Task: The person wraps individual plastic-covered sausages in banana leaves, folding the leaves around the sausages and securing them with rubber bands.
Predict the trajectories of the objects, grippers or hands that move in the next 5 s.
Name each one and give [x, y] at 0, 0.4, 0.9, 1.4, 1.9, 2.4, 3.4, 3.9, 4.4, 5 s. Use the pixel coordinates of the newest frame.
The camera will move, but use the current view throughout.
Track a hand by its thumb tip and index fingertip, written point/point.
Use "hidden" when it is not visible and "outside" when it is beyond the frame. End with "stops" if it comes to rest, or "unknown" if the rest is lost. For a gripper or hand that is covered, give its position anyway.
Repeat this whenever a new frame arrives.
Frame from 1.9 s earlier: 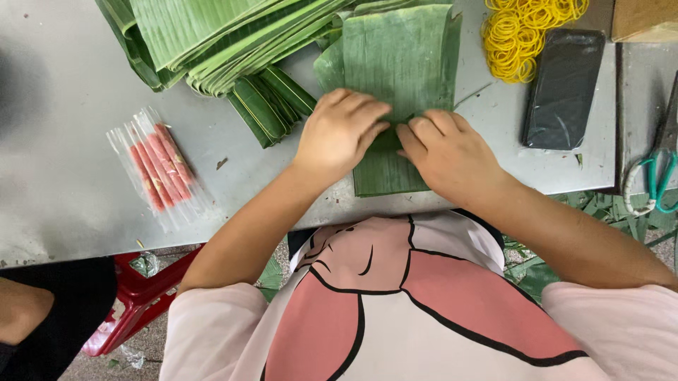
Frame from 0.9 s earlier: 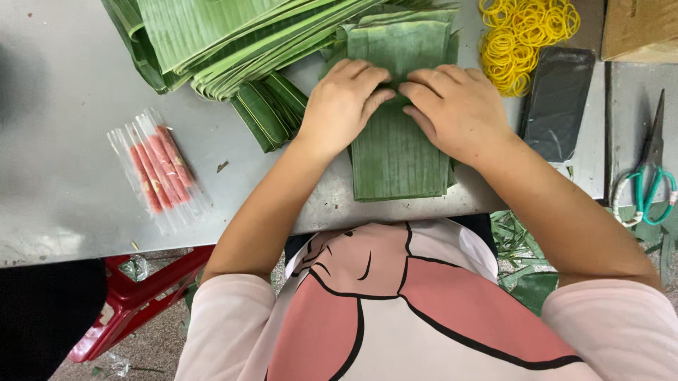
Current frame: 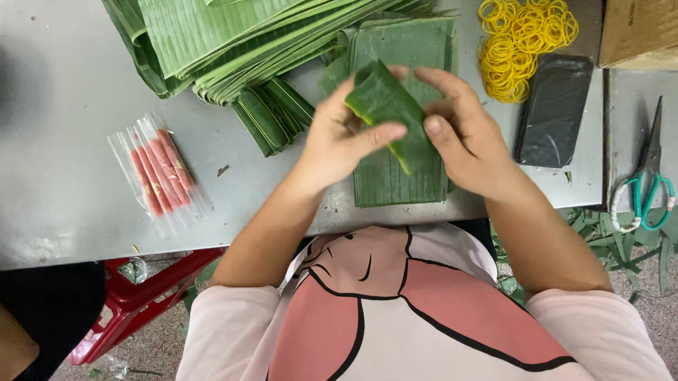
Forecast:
rolled banana leaf parcel: [390, 114] [401, 151] [421, 165] [412, 202] [412, 187] [435, 200] [422, 169] [387, 136] [310, 98] [378, 143]
yellow rubber band: hidden hidden hidden hidden hidden hidden [448, 125] [405, 178] [365, 164] [397, 155]
left hand: [400, 135]/[395, 80] [400, 170]/[409, 136] [409, 218]/[399, 107] [394, 204]/[426, 144] [405, 202]/[425, 149] [422, 207]/[440, 160] [415, 216]/[417, 121] [402, 182]/[370, 96] [335, 140]/[338, 81] [405, 184]/[358, 99]
right hand: [424, 126]/[424, 82] [411, 202]/[406, 148] [413, 210]/[420, 133] [404, 211]/[397, 183] [413, 199]/[416, 161] [456, 171]/[443, 161] [468, 126]/[472, 122] [442, 179]/[429, 183] [423, 213]/[415, 204] [402, 179]/[383, 165]

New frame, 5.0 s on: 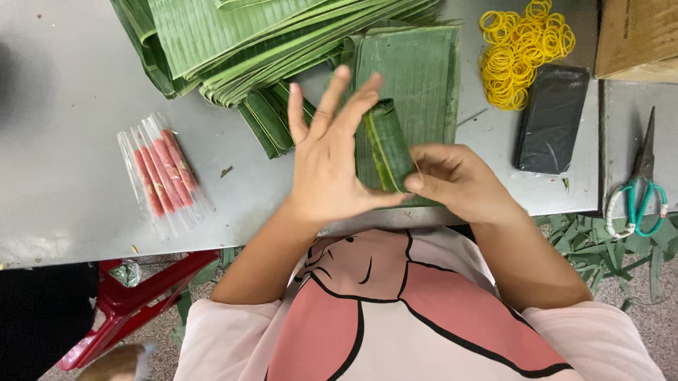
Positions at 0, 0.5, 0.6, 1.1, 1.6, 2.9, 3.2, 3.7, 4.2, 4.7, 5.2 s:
rolled banana leaf parcel: [388, 146] [372, 198] [338, 162] [301, 116] hidden [288, 104] stops
banana leaf wrapper: hidden hidden hidden outside [354, 41] [375, 105] [366, 173] [395, 198] [399, 129] [400, 129] [403, 125]
plastic-wrapped pink sausage: [146, 182] [146, 182] [146, 182] [146, 182] [146, 182] [146, 182] [146, 182] [146, 182] [146, 159] [143, 164] [380, 163]
yellow rubber band: [405, 159] [376, 193] hidden hidden hidden hidden hidden hidden hidden hidden hidden
left hand: [411, 188]/[370, 102] [363, 245]/[373, 146] [353, 210]/[330, 111] [317, 138]/[292, 85] [261, 23]/[304, 11] [343, 172]/[347, 145] [344, 118]/[382, 119] [393, 201]/[395, 192] [150, 152]/[136, 160] [143, 156]/[109, 146] [376, 160]/[362, 147]
right hand: [408, 183]/[389, 168] [401, 146]/[390, 162] [395, 99]/[387, 123] outside [476, 35]/[476, 30] [440, 59]/[430, 32] [373, 204]/[353, 167] [398, 174]/[410, 162] [399, 171]/[378, 153] [382, 190]/[376, 165] [413, 180]/[404, 164]

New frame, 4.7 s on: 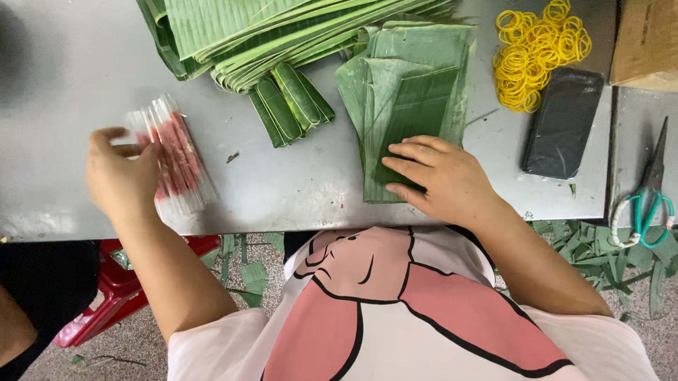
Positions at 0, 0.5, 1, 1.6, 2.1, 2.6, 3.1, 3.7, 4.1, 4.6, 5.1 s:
banana leaf wrapper: [413, 127] [416, 123] [419, 132] [424, 127] [427, 121] [433, 103] [413, 158] [427, 161] [430, 160] [439, 137] [429, 107]
plastic-wrapped pink sausage: [149, 153] [396, 160] [413, 162] hidden hidden hidden hidden hidden hidden hidden hidden
left hand: [150, 145]/[116, 133] [388, 157]/[374, 144] [380, 159]/[366, 164] [412, 152]/[414, 136] [415, 142]/[416, 128] [417, 139]/[422, 120] [403, 213]/[399, 188] [412, 165]/[415, 156] [420, 165]/[419, 149] [426, 140]/[424, 127] [419, 122]/[422, 99]
right hand: [392, 188]/[386, 162] [423, 180]/[415, 163] [432, 166]/[449, 177] [432, 158]/[428, 144] [436, 151]/[431, 136] [444, 125]/[436, 100] [438, 193]/[430, 152] [433, 177]/[434, 152] [428, 179]/[431, 153] [440, 154]/[442, 133] [440, 127]/[437, 101]

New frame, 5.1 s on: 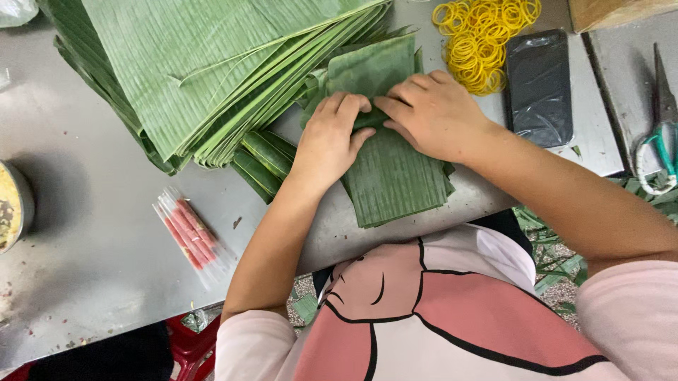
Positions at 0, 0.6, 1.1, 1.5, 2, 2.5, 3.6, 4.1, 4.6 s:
banana leaf wrapper: [372, 116] [366, 120] [367, 166] [397, 178] [390, 180] [419, 203] [393, 179] [355, 184] [372, 194]
yellow rubber band: hidden hidden hidden hidden hidden hidden hidden [509, 7] [365, 143]
left hand: [370, 132]/[362, 111] [371, 134]/[352, 102] [376, 180]/[372, 154] [391, 236]/[369, 141] [418, 213]/[390, 141] [419, 190]/[447, 177] [407, 214]/[366, 147] [374, 227]/[329, 146] [378, 228]/[333, 151]
right hand: [391, 129]/[380, 108] [396, 132]/[382, 89] [392, 206]/[368, 161] [407, 221]/[393, 150] [388, 228]/[380, 184] [409, 205]/[400, 181] [428, 113]/[428, 98] [514, 28]/[511, 14] [374, 136]/[371, 150]

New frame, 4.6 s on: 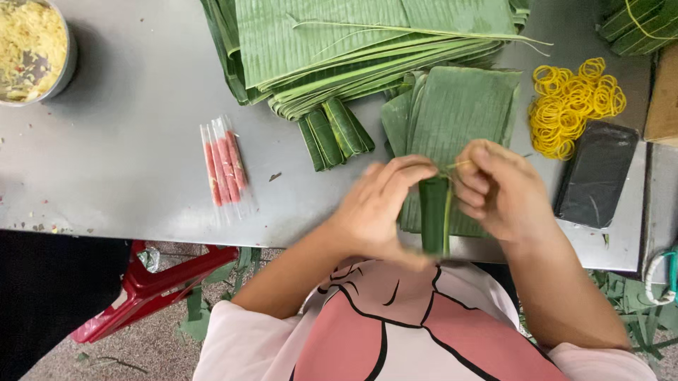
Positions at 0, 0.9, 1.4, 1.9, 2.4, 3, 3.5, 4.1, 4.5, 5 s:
banana leaf wrapper: [435, 215] [368, 157] [419, 179] [405, 227] [331, 140] hidden hidden hidden [327, 149] [327, 149]
large banana leaf sheet: [392, 14] [392, 14] [392, 14] [392, 14] [398, 5] [395, 74] [355, 48] [294, 60] [313, 52] [313, 62]
yellow rubber band: [456, 166] [422, 191] [417, 177] [408, 218] hidden hidden hidden hidden hidden hidden
left hand: [421, 249]/[421, 160] [389, 197]/[338, 124] [439, 229]/[403, 136] [397, 266]/[407, 172] [342, 176]/[352, 127] [343, 55]/[362, 50] [318, 51]/[320, 27] [261, 52]/[282, 37] [240, 11]/outside [224, 9]/outside
right hand: [470, 164]/[461, 175] [496, 223]/[442, 209] [433, 224]/[414, 183] [431, 172]/[421, 176] [415, 46]/[420, 38] [463, 212]/[460, 191] [593, 180]/[596, 130] [430, 203]/[464, 215] [455, 190]/[474, 201] [456, 175]/[446, 160]

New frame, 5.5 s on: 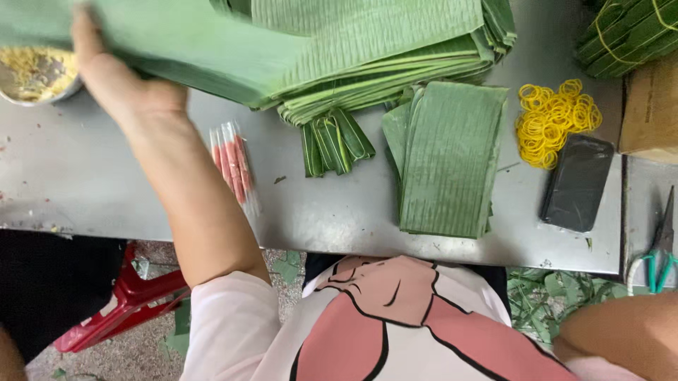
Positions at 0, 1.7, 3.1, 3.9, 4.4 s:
large banana leaf sheet: [180, 37] [231, 77] [452, 144] [436, 157] [445, 158]
plastic-wrapped pink sausage: [217, 158] [217, 158] [209, 166] [429, 187] [439, 190]
left hand: [82, 9]/outside [279, 114]/[265, 94] [201, 160]/[196, 158] [401, 169]/[410, 181] [429, 198]/[423, 186]
right hand: [562, 203]/[558, 175] [400, 11]/[395, 11] [445, 190]/[431, 174] [460, 199]/[447, 203] [444, 212]/[452, 197]

